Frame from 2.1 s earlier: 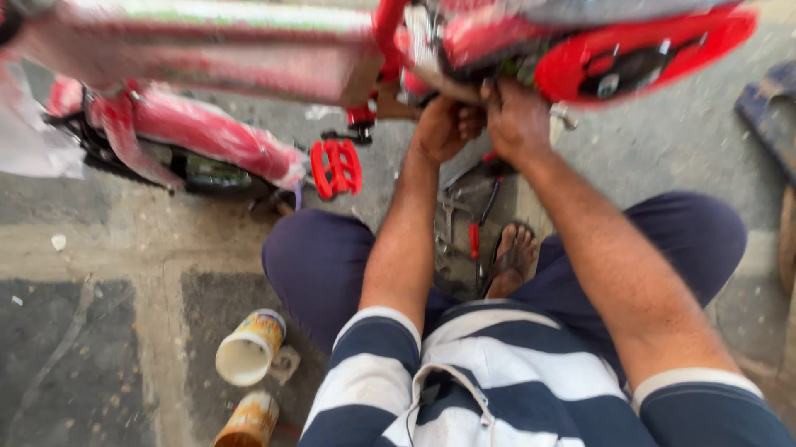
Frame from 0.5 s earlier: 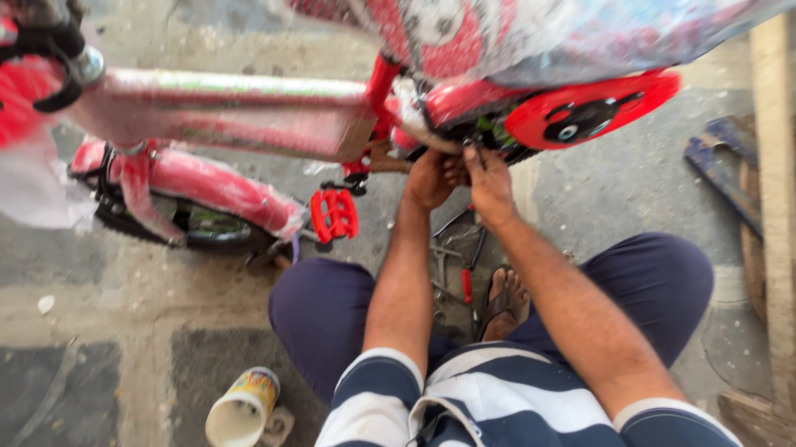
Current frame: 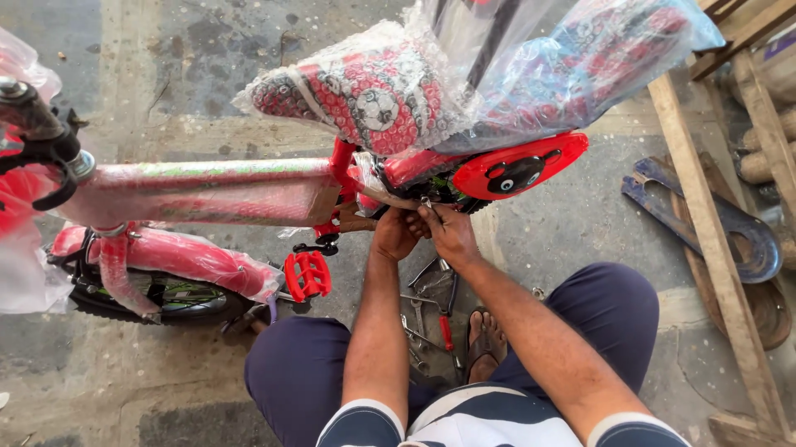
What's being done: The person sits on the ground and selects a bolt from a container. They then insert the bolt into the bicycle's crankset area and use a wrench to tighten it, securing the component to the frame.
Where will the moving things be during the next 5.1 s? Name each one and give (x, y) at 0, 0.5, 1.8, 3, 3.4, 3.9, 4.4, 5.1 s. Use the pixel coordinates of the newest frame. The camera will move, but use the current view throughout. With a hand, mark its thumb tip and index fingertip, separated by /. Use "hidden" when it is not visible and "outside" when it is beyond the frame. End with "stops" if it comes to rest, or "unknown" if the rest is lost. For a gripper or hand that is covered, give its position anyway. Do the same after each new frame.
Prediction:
long offset ring spanner: (432, 210) (428, 212) (427, 281) (458, 315) stops
left hand: (404, 196)/(409, 216) (399, 199)/(408, 210) (394, 201)/(410, 211) (401, 213)/(408, 223) (404, 214)/(406, 225) (408, 219)/(411, 226) (415, 221)/(412, 233) (414, 219)/(416, 227)
right hand: (423, 209)/(416, 218) (417, 209)/(414, 213) (426, 281)/(424, 273) (424, 208)/(434, 204) (425, 212)/(443, 202) (432, 220)/(451, 207) (437, 211)/(444, 204) (439, 212)/(440, 208)

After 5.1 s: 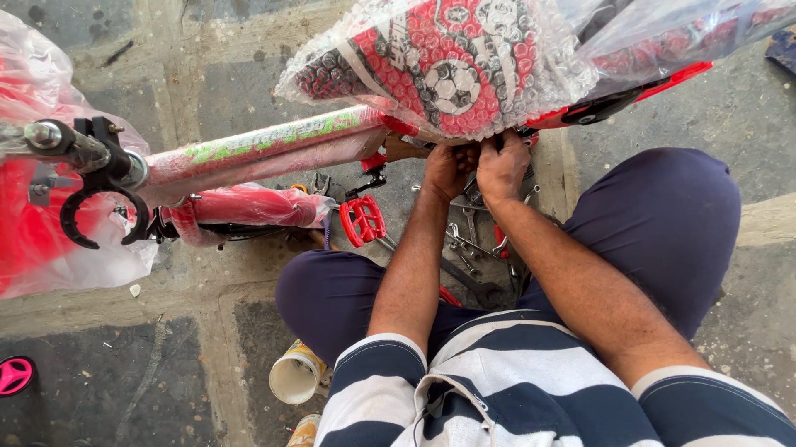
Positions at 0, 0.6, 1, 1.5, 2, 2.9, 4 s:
small black bracket with bolt: (494, 143) (493, 142) (478, 141) (449, 179) (461, 199) (464, 203) (432, 141)
left hand: (461, 135)/(462, 146) (460, 135)/(462, 144) (429, 140)/(450, 147) (434, 177)/(445, 189) (418, 199)/(449, 187) (450, 207)/(454, 186) (440, 144)/(446, 136)
right hand: (487, 133)/(490, 127) (480, 136)/(478, 133) (476, 137)/(482, 129) (491, 158)/(488, 155) (472, 199)/(471, 194) (474, 193)/(470, 196) (488, 109)/(490, 103)

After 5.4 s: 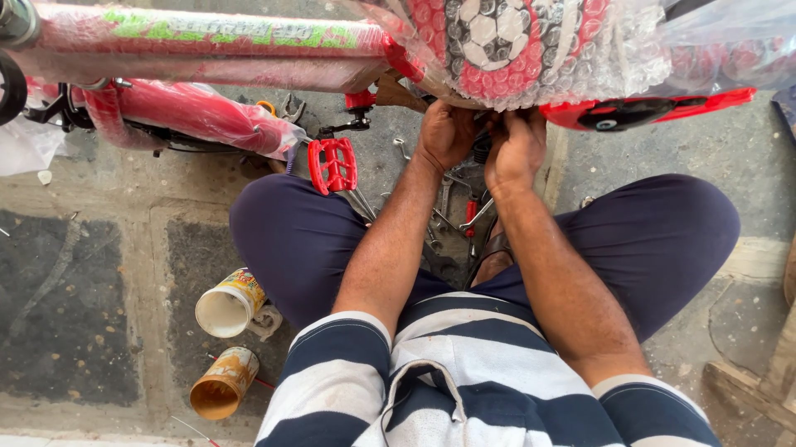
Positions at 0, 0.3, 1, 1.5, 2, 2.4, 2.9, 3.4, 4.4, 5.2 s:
small black bracket with bolt: (485, 119) (483, 117) (484, 116) (483, 117) (509, 116) (511, 116) (513, 117) (507, 116) stops
left hand: (460, 92)/(482, 86) (463, 90)/(484, 82) (464, 87)/(486, 81) (472, 94)/(486, 87) (471, 94)/(487, 83) (471, 92)/(489, 81) (473, 93)/(490, 84) (475, 94)/(489, 82) stops
right hand: (509, 115)/(516, 99) (510, 121)/(510, 110) (502, 114)/(501, 107) (492, 102)/(502, 97) (489, 99)/(500, 98) (493, 102)/(498, 101) (491, 97)/(501, 103) (494, 101)/(498, 96) (497, 107)/(508, 107) (494, 109)/(499, 111)

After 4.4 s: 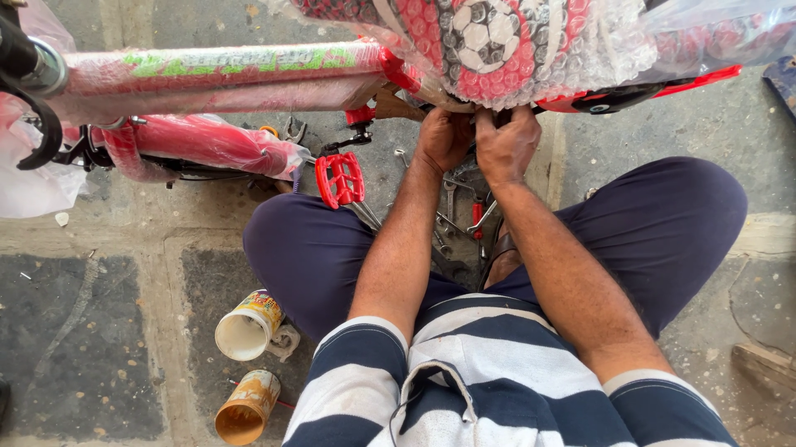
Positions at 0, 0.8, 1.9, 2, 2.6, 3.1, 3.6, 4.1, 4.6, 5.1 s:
small open-ended wrench: hidden hidden (420, 266) (420, 266) (420, 266) (420, 266) (420, 266) (420, 266) (407, 213) (449, 212)
white printed plastic tub: (247, 327) (247, 327) (247, 327) (248, 332) (250, 329) (244, 350) (250, 363) stops
orange-stained plastic tub: (247, 407) (247, 407) (247, 407) (247, 407) (247, 407) (247, 407) (245, 387) (241, 414) (268, 418) (268, 418)
left hand: (465, 101)/(478, 89) (469, 102)/(482, 87) (215, 372)/(229, 367) (211, 361)/(223, 359) (220, 333)/(233, 332) (230, 347)/(226, 331) (213, 405)/(206, 414) (206, 428)/(201, 430) (220, 386)/(211, 386) (432, 246)/(404, 230)
right hand: (487, 110)/(497, 110) (485, 113)/(490, 114) outside outside outside outside (451, 240)/(449, 216) (453, 227)/(439, 218) (401, 237)/(403, 236) (446, 229)/(443, 220)

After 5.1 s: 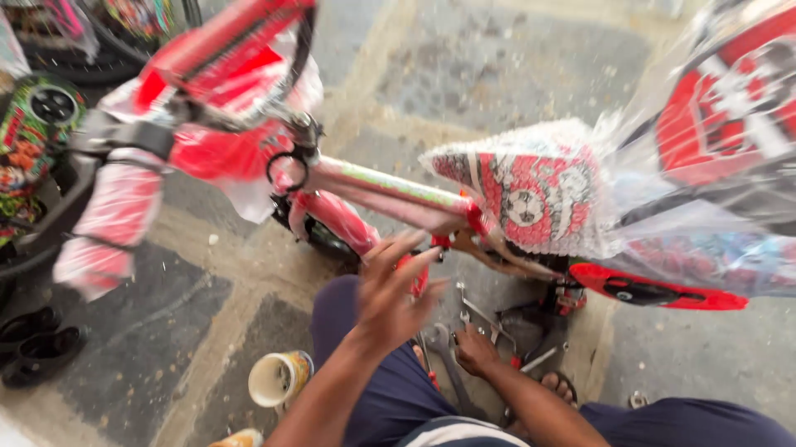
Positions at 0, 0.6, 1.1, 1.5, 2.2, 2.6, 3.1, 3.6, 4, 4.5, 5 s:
red children's bicycle: (448, 217) (408, 212) (417, 205) (412, 201) (415, 198) (409, 195) (410, 183) (413, 182) (418, 177) stops
small open-ended wrench: (465, 320) (511, 297) (601, 252) (580, 263) (592, 236) (572, 240) (509, 289) (493, 264) (480, 252) (497, 244) (479, 258)
left hand: (443, 281)/(430, 254) (521, 149)/(502, 89) (508, 242)/(495, 232) (508, 224)/(492, 225) (479, 218)/(504, 219) (489, 222)/(514, 221) (489, 219)/(505, 220) (491, 215)/(507, 219) (494, 214)/(512, 217) stops
right hand: (460, 346)/(459, 338) (603, 213)/(642, 168) (574, 214)/(619, 174) (558, 217)/(594, 174) (563, 209)/(591, 190) (560, 211)/(589, 195) (521, 276)/(537, 273) (535, 263)/(528, 250) (522, 243)/(525, 248) (537, 241)/(543, 244) (531, 251)/(534, 256)

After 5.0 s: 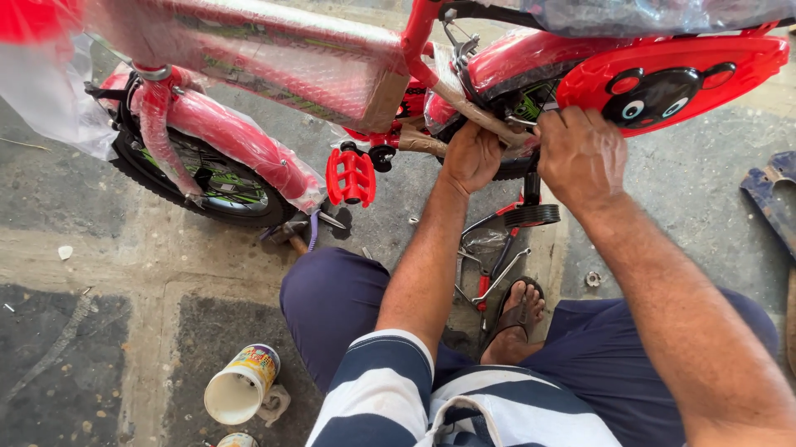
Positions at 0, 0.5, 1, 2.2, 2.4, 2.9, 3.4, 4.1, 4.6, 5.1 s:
red children's bicycle: (389, 75) (389, 72) (387, 73) (386, 77) (390, 77) (389, 77) (390, 75) (378, 79) (421, 72) (467, 60)
small open-ended wrench: (524, 122) (522, 122) (520, 123) (508, 114) (514, 122) (505, 114) (512, 114) (596, 71) (676, 31) (700, 57)
left hand: (480, 110)/(503, 107) (484, 113)/(502, 109) (488, 109)/(507, 112) (482, 113)/(500, 114) (483, 113)/(501, 114) (483, 114)/(499, 114) (487, 112)/(505, 113) (494, 118)/(495, 115) (486, 193)/(480, 177) (491, 210)/(493, 198)
right hand: (547, 126)/(551, 131) (522, 115)/(535, 124) (527, 133)/(535, 137) (522, 119)/(541, 119) (523, 122)/(539, 130) (525, 114)/(532, 116) (524, 107)/(540, 118) (693, 10)/(702, 27) (704, 6)/(697, 25) (739, 13)/(715, 15)

